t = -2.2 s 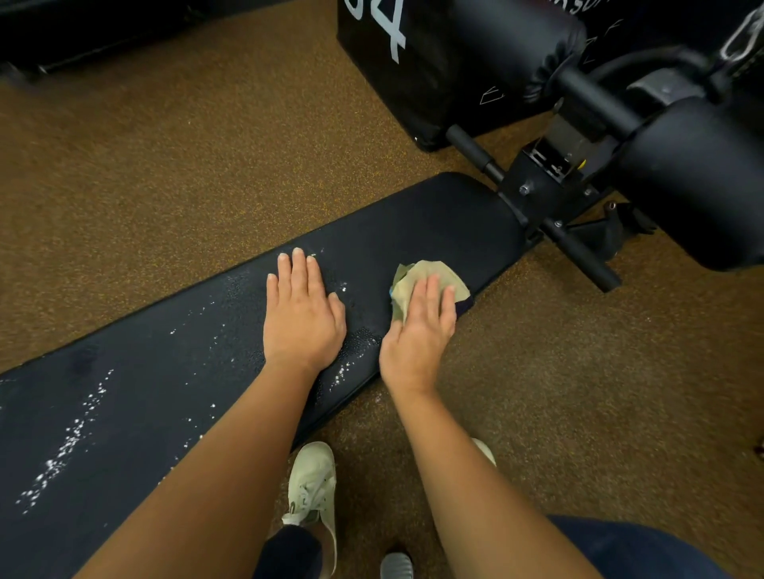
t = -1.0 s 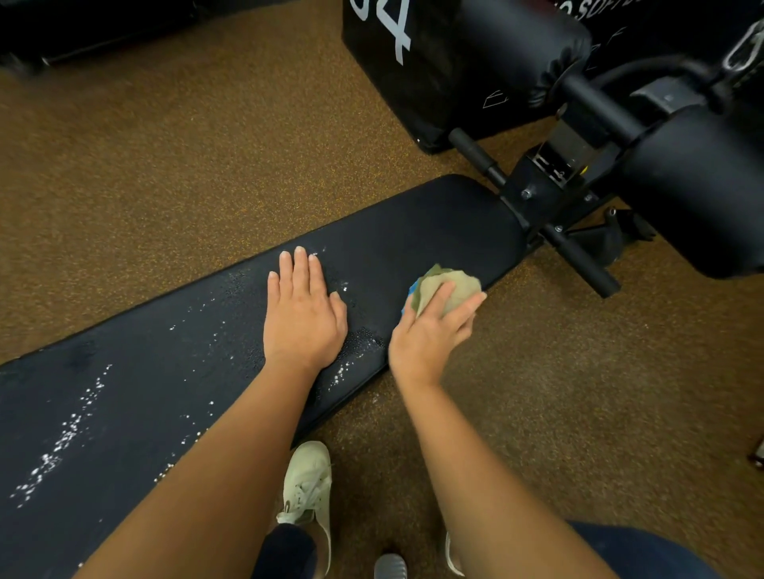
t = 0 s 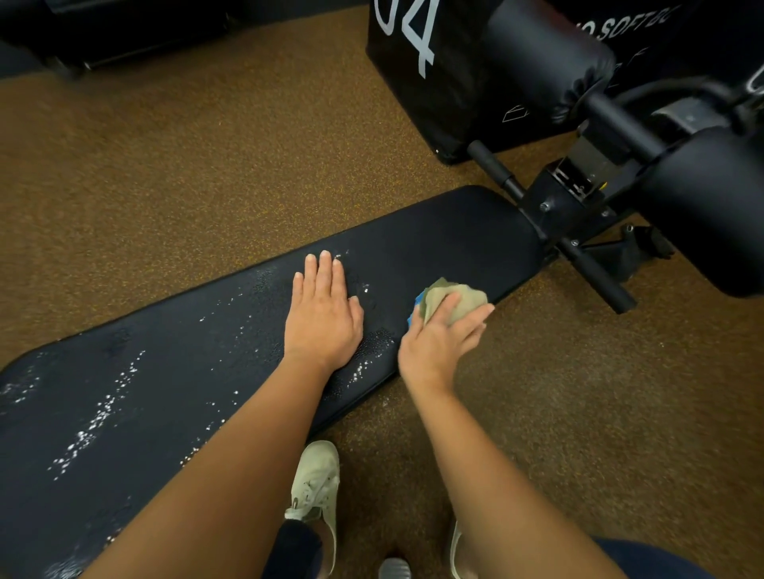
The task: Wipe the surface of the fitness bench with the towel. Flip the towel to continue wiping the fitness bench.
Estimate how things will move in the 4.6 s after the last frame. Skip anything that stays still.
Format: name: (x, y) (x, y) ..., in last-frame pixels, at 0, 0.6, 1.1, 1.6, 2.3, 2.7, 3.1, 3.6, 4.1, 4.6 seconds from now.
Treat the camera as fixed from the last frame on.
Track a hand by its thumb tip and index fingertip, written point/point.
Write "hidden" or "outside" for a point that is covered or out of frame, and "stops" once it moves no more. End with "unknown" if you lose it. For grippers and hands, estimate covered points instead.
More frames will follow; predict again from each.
olive and blue towel: (449, 306) (399, 300) (364, 250) (342, 288) (322, 286) (323, 286) (318, 276) (327, 271) (327, 253) (318, 247)
left hand: (352, 293)/(331, 256) (352, 293)/(332, 257) (348, 248)/(332, 234) (328, 272)/(309, 238) (369, 299)/(356, 266) (363, 300)/(356, 265) (355, 290)/(347, 257) (354, 290)/(357, 260) (352, 264)/(350, 233) (354, 249)/(349, 220)
right hand: (415, 312)/(455, 292) (375, 323)/(397, 279) (388, 250)/(393, 209) (385, 290)/(387, 254) (378, 320)/(385, 288) (371, 325)/(388, 288) (369, 325)/(384, 292) stops

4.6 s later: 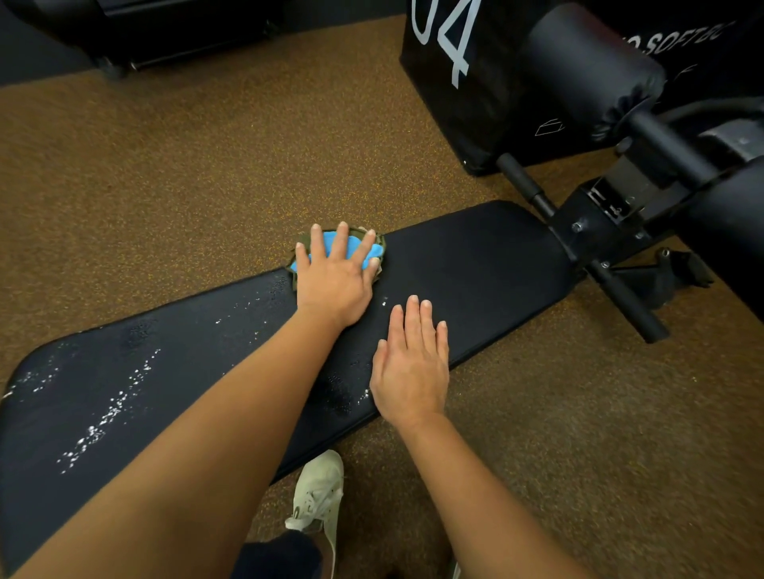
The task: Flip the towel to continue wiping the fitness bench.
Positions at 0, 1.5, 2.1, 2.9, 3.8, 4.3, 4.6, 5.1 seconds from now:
olive and blue towel: (338, 257) (351, 262) (323, 264) (333, 270) (374, 245) (310, 255) (335, 254) (314, 267)
left hand: (374, 261)/(371, 231) (380, 283)/(384, 253) (346, 279)/(344, 247) (356, 287)/(356, 256) (393, 251)/(392, 223) (333, 247)/(317, 248) (361, 259)/(356, 233) (337, 287)/(338, 259)

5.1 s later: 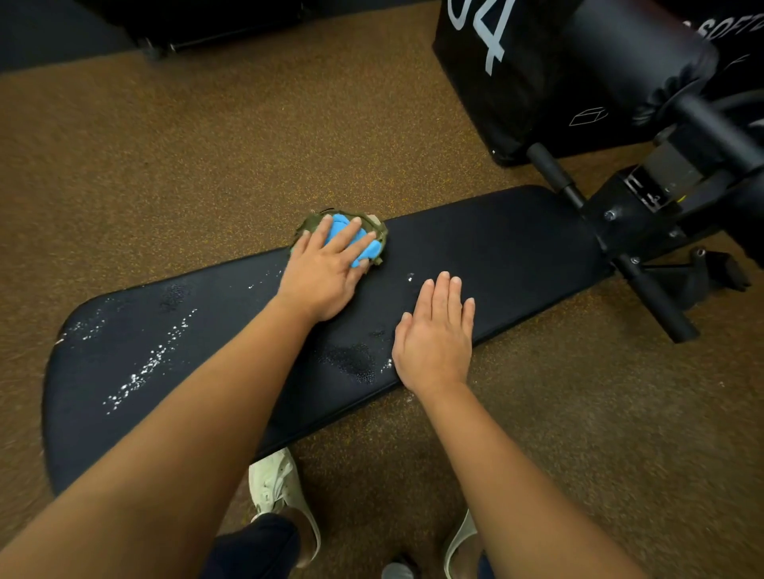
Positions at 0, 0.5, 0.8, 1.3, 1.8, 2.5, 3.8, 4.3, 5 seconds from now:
olive and blue towel: (344, 240) (362, 254) (380, 268) (384, 278) (387, 287) (391, 299) (373, 309) (384, 315) (389, 323)
left hand: (365, 259)/(367, 234) (386, 275)/(388, 247) (397, 292)/(405, 260) (412, 308)/(415, 278) (403, 315)/(417, 287) (412, 331)/(418, 299) (385, 337)/(393, 300) (411, 345)/(410, 310) (392, 351)/(408, 313)
right hand: (408, 314)/(435, 279) (410, 314)/(442, 282) (410, 315)/(444, 282) (412, 321)/(443, 289) (415, 326)/(444, 290) (433, 333)/(452, 296) (434, 334)/(452, 297) (441, 341)/(459, 303) (445, 345)/(464, 306)

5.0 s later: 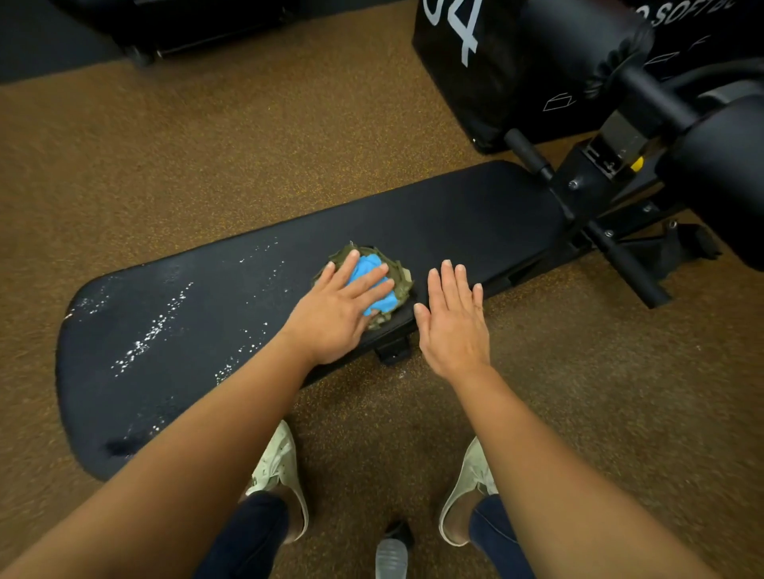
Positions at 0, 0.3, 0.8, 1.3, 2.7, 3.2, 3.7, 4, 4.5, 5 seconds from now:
olive and blue towel: (369, 285) (382, 294) (380, 302) (368, 302) (360, 317) (361, 313) (359, 307) (354, 311) (405, 294) (429, 281)
left hand: (373, 309)/(387, 278) (388, 322)/(409, 292) (382, 333)/(405, 305) (374, 327)/(388, 295) (355, 352)/(379, 315) (362, 342)/(373, 292) (310, 317)/(308, 276) (295, 305)/(285, 274) stops
right hand: (421, 303)/(438, 268) (427, 306)/(438, 268) (430, 303)/(438, 267) (427, 303)/(438, 267) (427, 302)/(438, 267) (422, 298)/(433, 267) (324, 312)/(333, 280) (323, 327)/(333, 281) (387, 306)/(391, 276) (403, 280)/(411, 252)

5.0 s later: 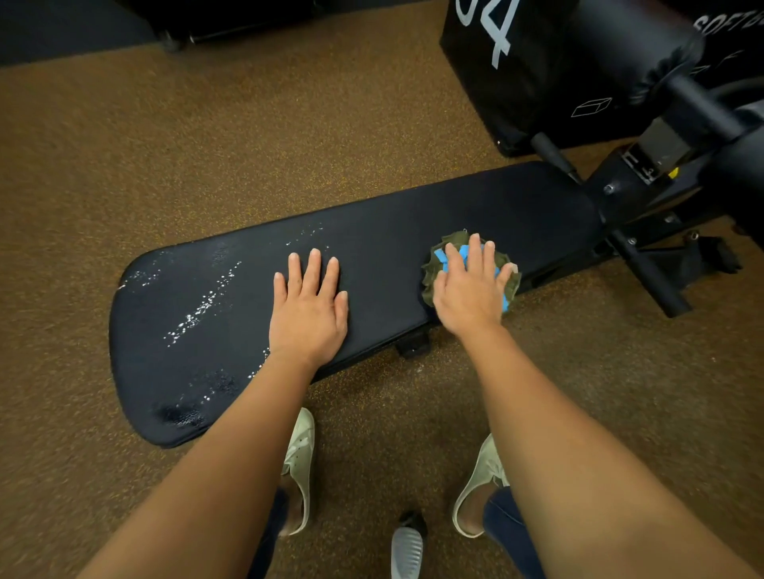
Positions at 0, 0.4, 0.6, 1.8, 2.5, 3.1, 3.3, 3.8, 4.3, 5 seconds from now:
olive and blue towel: (469, 273) (465, 267) (438, 286) (391, 318) (432, 293) (440, 286) (431, 286) (438, 270) (422, 266) (406, 257)
left hand: (342, 291)/(331, 257) (342, 291)/(331, 258) (341, 292)/(330, 258) (339, 291)/(330, 258) (339, 291)/(330, 259) (338, 292)/(328, 259) (338, 294)/(328, 259) (339, 294)/(328, 261) (338, 291)/(317, 255) (330, 285)/(308, 253)
right hand: (444, 271)/(452, 245) (435, 269)/(450, 242) (416, 300)/(415, 275) (362, 317)/(407, 298) (411, 292)/(450, 276) (405, 281)/(424, 251) (402, 292)/(409, 258) (409, 270)/(407, 245) (382, 263)/(392, 234) (378, 264)/(374, 239)

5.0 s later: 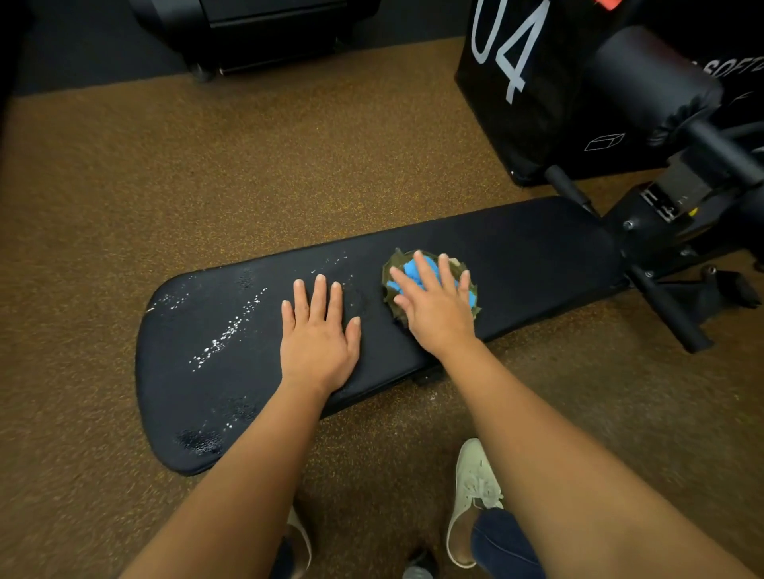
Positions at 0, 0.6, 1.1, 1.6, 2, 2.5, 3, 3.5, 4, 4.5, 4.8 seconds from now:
olive and blue towel: (429, 288) (387, 285) (382, 279) (383, 264) (369, 265) (355, 267) (341, 271) (352, 260) (347, 253) (329, 255) (336, 253)
left hand: (354, 314)/(333, 281) (330, 310)/(311, 280) (323, 311)/(306, 282) (322, 310)/(306, 281) (307, 309)/(289, 281) (303, 308)/(282, 280) (302, 309)/(281, 281) (301, 309)/(281, 281) (294, 306)/(274, 279) (294, 305)/(274, 278) (285, 307)/(264, 280)
right hand: (401, 294)/(397, 269) (356, 294)/(349, 270) (362, 290)/(360, 254) (363, 273)/(358, 247) (348, 274)/(341, 247) (329, 276)/(327, 247) (328, 288)/(319, 259) (343, 274)/(332, 246) (332, 261)/(324, 234) (313, 265)/(301, 241) (321, 260)/(310, 237)

